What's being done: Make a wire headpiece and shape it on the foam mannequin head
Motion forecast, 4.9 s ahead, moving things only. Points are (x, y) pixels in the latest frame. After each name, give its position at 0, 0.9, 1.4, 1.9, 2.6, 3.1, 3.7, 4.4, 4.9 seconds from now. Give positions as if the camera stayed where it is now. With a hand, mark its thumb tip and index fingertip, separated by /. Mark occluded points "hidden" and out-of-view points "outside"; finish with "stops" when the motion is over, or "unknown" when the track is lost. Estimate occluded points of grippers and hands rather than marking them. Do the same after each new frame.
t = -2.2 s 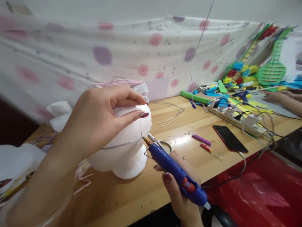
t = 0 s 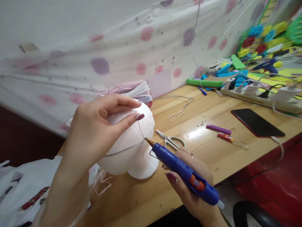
right hand: (156, 171)/(160, 174) (159, 172)/(163, 177) (159, 166)/(168, 178) (158, 165)/(166, 177) (159, 169)/(163, 175) (155, 172)/(161, 177) (159, 178)/(160, 178) (159, 173)/(159, 176) (157, 166)/(159, 173)

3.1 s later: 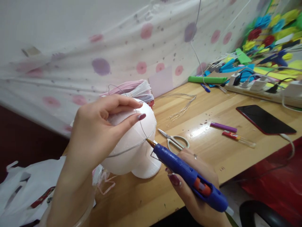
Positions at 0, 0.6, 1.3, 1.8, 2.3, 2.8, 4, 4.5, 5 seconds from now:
blue hot glue gun: (189, 177) (189, 176) (190, 177) (186, 171) (188, 174) (188, 175) (185, 174) (186, 177) (188, 176)
right hand: (159, 172)/(165, 177) (163, 178)/(164, 178) (162, 174)/(163, 176) (160, 166)/(163, 172) (159, 172)/(166, 174) stops

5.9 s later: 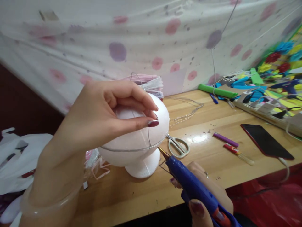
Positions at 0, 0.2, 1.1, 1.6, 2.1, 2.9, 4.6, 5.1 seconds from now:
blue hot glue gun: (198, 192) (198, 192) (198, 195) (198, 195) (195, 195) (183, 193) (238, 164) (203, 183)
left hand: (147, 122)/(148, 111) (149, 120)/(148, 110) (152, 118)/(147, 109) (149, 118)/(148, 106) (150, 118)/(148, 108) (153, 118)/(151, 107) (151, 114)/(150, 109) (124, 91)/(153, 112)
right hand: (186, 202)/(169, 189) (186, 203)/(169, 189) (178, 204)/(164, 187) (180, 201)/(166, 189) (175, 201)/(166, 189) (167, 208)/(167, 197) (217, 161)/(211, 163) (188, 194)/(181, 185)

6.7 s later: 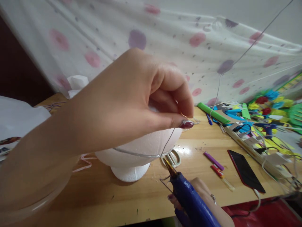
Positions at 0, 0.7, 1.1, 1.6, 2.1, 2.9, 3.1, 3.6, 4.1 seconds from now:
left hand: (188, 124)/(180, 121) (186, 89)/(180, 121) (189, 120)/(179, 121) (179, 109)/(174, 117) (175, 115)/(167, 114) (173, 124)/(167, 113) (175, 125)/(167, 113) (178, 126)/(167, 114) (179, 125)/(167, 114)

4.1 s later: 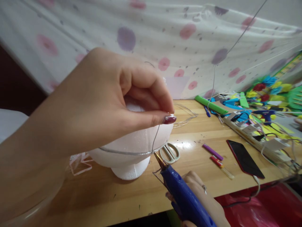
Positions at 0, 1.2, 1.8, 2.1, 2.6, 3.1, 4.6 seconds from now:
blue hot glue gun: hidden hidden (201, 156) (202, 158) (211, 163) stops
left hand: (164, 120)/(154, 110) (158, 119)/(154, 109) (164, 118)/(164, 113) (161, 108)/(164, 110) (156, 111)/(159, 108) (159, 109)/(164, 109) (162, 113)/(165, 114)

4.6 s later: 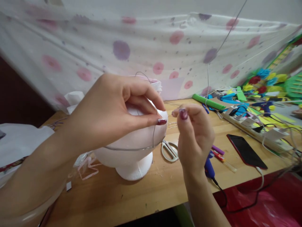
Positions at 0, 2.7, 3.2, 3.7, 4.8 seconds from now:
left hand: (154, 113)/(156, 113) (152, 120)/(151, 109) (151, 121)/(150, 111) (150, 122)/(151, 113) (156, 119)/(156, 115)

